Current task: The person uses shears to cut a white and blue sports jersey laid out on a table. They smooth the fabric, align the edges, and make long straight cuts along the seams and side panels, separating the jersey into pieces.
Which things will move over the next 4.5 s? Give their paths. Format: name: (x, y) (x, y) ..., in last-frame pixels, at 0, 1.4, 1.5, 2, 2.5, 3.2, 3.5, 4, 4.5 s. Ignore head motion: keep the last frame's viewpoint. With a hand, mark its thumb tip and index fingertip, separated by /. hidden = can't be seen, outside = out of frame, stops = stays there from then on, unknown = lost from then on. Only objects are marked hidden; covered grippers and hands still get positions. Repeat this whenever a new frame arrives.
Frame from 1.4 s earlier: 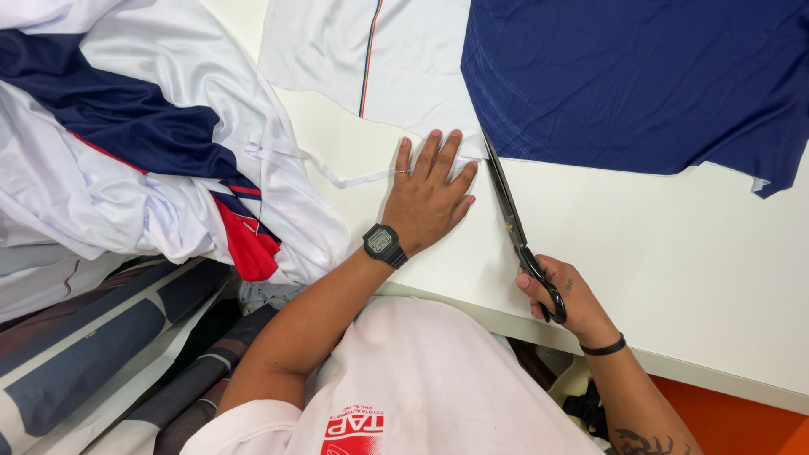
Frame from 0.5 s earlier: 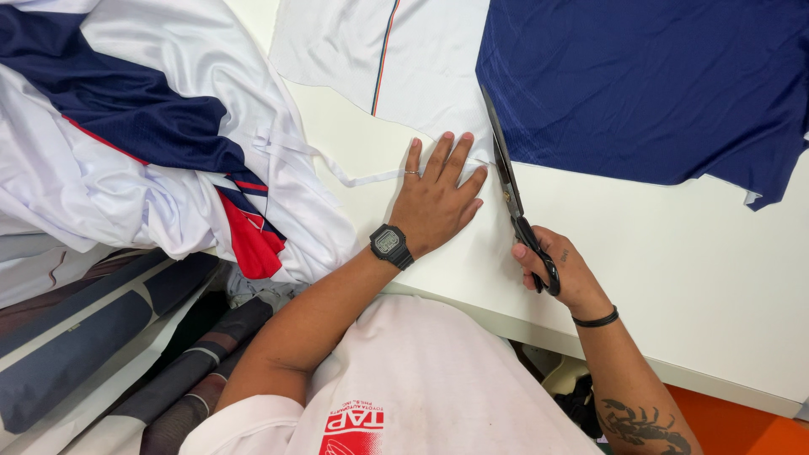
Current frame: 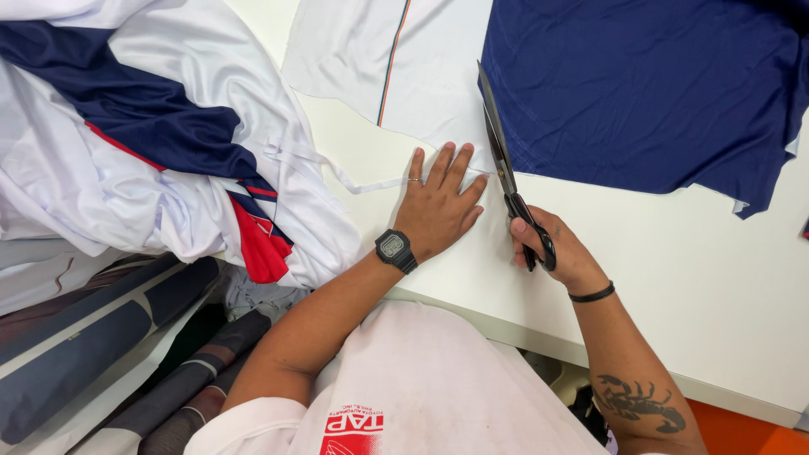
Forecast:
black-handled tailor's shears: (507, 179) (611, 298) (612, 297) (565, 318) (598, 276) (576, 276) (587, 292) (428, 361) (438, 336)
navy jersey panel with number 26: (645, 88) (645, 88) (645, 88) (658, 162) (718, 64) (579, 290) stops
white fabric strip with thin stripe: (389, 66) (389, 66) (389, 66) (441, 56) (451, 21) (395, 175) stops
left hand: (477, 210)/(482, 178) (438, 183)/(427, 149) (476, 117)/(468, 90) outside outside (371, 210)/(377, 139) (372, 219)/(377, 149) (436, 244)/(447, 198) (432, 238)/(437, 195)
right hand: (514, 219)/(518, 240) (566, 324)/(603, 325) (568, 321)/(606, 323) (546, 326)/(575, 340) (560, 286)/(606, 297) (541, 302)/(584, 309) (549, 318)/(594, 326) (414, 425)/(409, 404) (425, 386)/(418, 375)

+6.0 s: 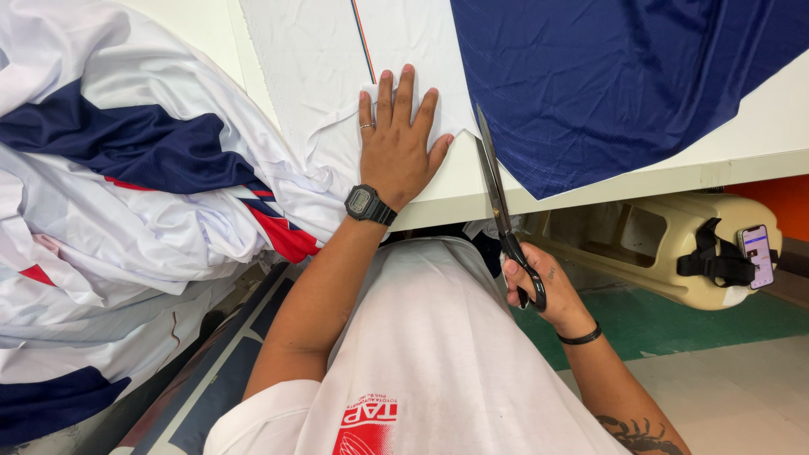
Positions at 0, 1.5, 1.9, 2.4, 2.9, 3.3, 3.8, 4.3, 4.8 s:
black-handled tailor's shears: (501, 217) (494, 183) (494, 178) (491, 174) (489, 174) (487, 151) (484, 125) (482, 122) (478, 118)
white fabric strip with thin stripe: (362, 61) (352, 45) (351, 43) (352, 45) (350, 41) (343, 20) (341, 22) (344, 25) (334, 2)
left hand: (449, 136)/(433, 92) (463, 121)/(454, 123) (464, 121)/(453, 125) (465, 123)/(454, 126) (463, 119)/(454, 123) (439, 89)/(430, 90) (433, 86)/(426, 89) (430, 82)/(422, 86) (376, 42)/(376, 57)
right hand: (505, 260)/(509, 273) (502, 227)/(502, 246) (501, 216)/(497, 238) (502, 213)/(494, 235) (488, 212)/(495, 237) (499, 187)/(491, 213) (493, 154)/(489, 185) (494, 153)/(488, 183) (484, 151)/(486, 184)

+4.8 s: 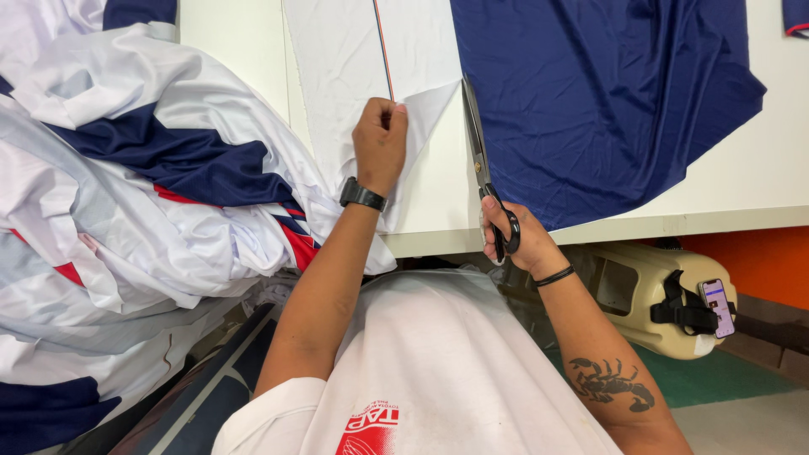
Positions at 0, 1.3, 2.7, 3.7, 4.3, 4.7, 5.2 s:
black-handled tailor's shears: (482, 169) (476, 124) (460, 50) (450, 18) (449, 10) outside outside
white fabric strip with thin stripe: (379, 70) (377, 60) (368, 32) outside stops
left hand: (403, 103)/(401, 115) (372, 92)/(374, 103) (420, 79)/(383, 25) unknown
right hand: (487, 196)/(486, 226) (481, 138)/(478, 175) (458, 53)/(461, 103) (442, 12)/(449, 68) (443, 13)/(445, 70) outside/(446, 54) (439, 4)/(449, 56)

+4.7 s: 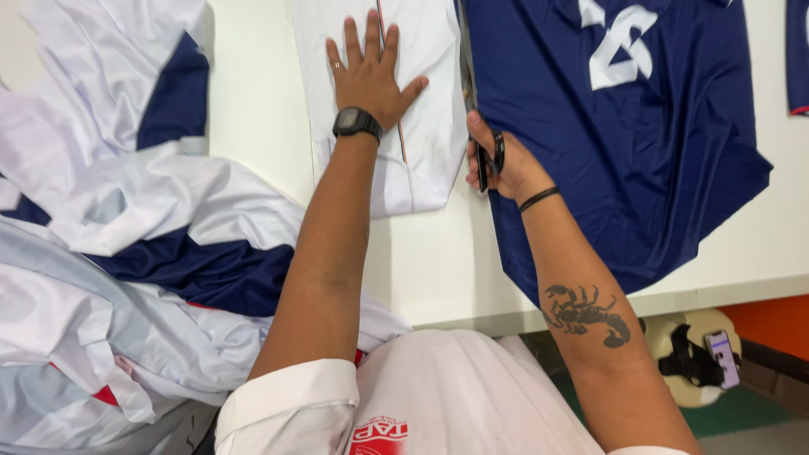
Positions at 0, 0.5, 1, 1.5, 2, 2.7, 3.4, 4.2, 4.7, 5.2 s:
black-handled tailor's shears: (470, 99) (468, 101) (464, 73) (460, 69) (455, 46) (450, 16) outside outside (459, 7) (548, 152)
white fabric strip with thin stripe: (386, 82) (386, 82) (386, 82) (386, 82) (386, 82) (386, 82) (386, 82) (386, 82) (379, 136) (367, 383)
left hand: (435, 72)/(397, 6) (437, 68)/outside (437, 70)/outside (437, 71)/outside (436, 68)/outside (435, 69)/outside (430, 94)/(384, 27) (433, 124)/(385, 57) (440, 186)/(388, 140) (355, 409)/(330, 386)
right hand: (468, 104)/(467, 150) (463, 111)/(470, 151) (459, 77)/(463, 125) (449, 82)/(462, 123) (449, 44)/(457, 95) (431, 6)/(449, 57) outside/(445, 41) outside (429, 13)/(455, 50) (542, 196)/(575, 178)

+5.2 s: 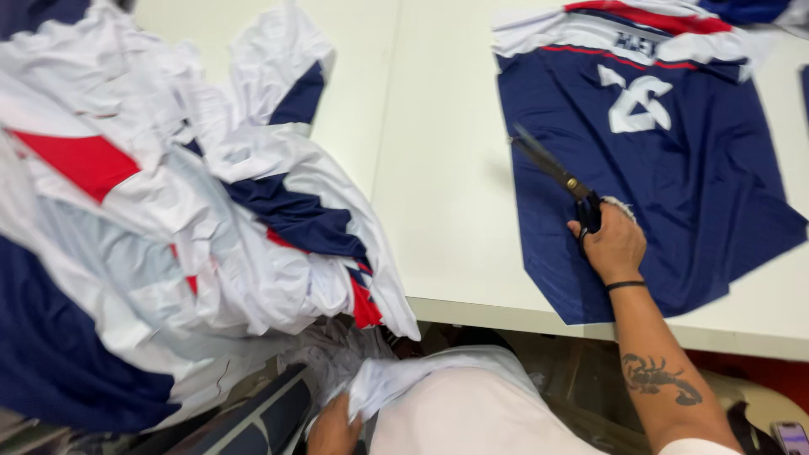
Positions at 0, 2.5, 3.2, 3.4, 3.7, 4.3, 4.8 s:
black-handled tailor's shears: (573, 185) (796, 177) (614, 251) (573, 343) (537, 332) (529, 328) (522, 329)
navy jersey panel with number 26: (645, 152) (652, 109) (603, 142) (569, 143) stops
left hand: (370, 402)/(352, 374) (459, 153)/(443, 117) (474, 285)/(467, 244) (512, 269)/(518, 234) (525, 247)/(525, 203) (526, 259)/(525, 212) (523, 263)/(522, 214)
right hand: (567, 222)/(598, 209) (708, 166)/(750, 147) (599, 297)/(614, 286) (571, 387)/(554, 388) (531, 371)/(514, 380) (509, 351)/(504, 371) (499, 350)/(493, 368)

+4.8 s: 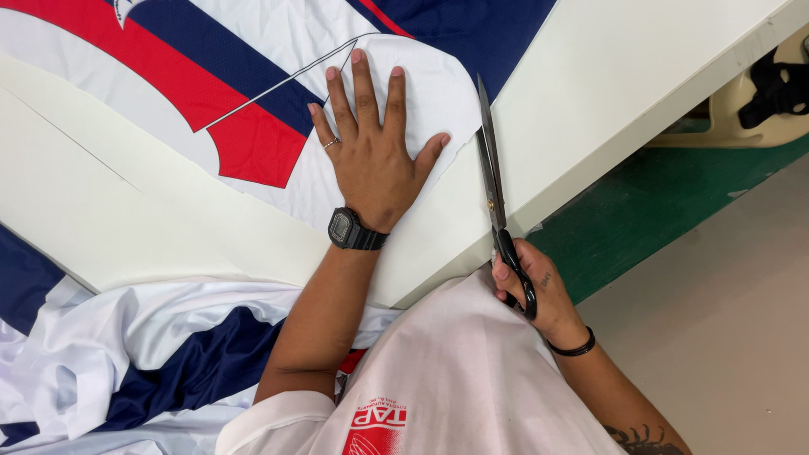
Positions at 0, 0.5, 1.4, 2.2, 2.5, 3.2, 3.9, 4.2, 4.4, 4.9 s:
black-handled tailor's shears: (497, 209) (502, 204) (512, 172) (517, 140) (520, 133) (525, 120) (546, 80) (543, 80) (543, 78) (552, 74)
navy jersey panel with number 26: (367, 25) (367, 25) (371, 29) (396, 48) (408, 58) (426, 32) (443, 8) (447, 5) outside (456, 3)
left hand: (447, 133)/(397, 71) (449, 132)/(396, 66) (459, 111)/(447, 117) (451, 111)/(442, 117) (445, 107)/(437, 116) (437, 105)/(431, 116) (433, 113)/(425, 121) (431, 116)/(425, 126) (430, 115)/(424, 126) (433, 124)/(432, 133)
right hand: (491, 263)/(495, 268) (498, 259)/(508, 266) (532, 223)/(527, 235) (533, 186)/(546, 202) (539, 179)/(554, 193) (546, 164)/(568, 174) (577, 126)/(605, 117) (578, 125)/(603, 116) (580, 124)/(606, 113) (601, 107)/(614, 103)

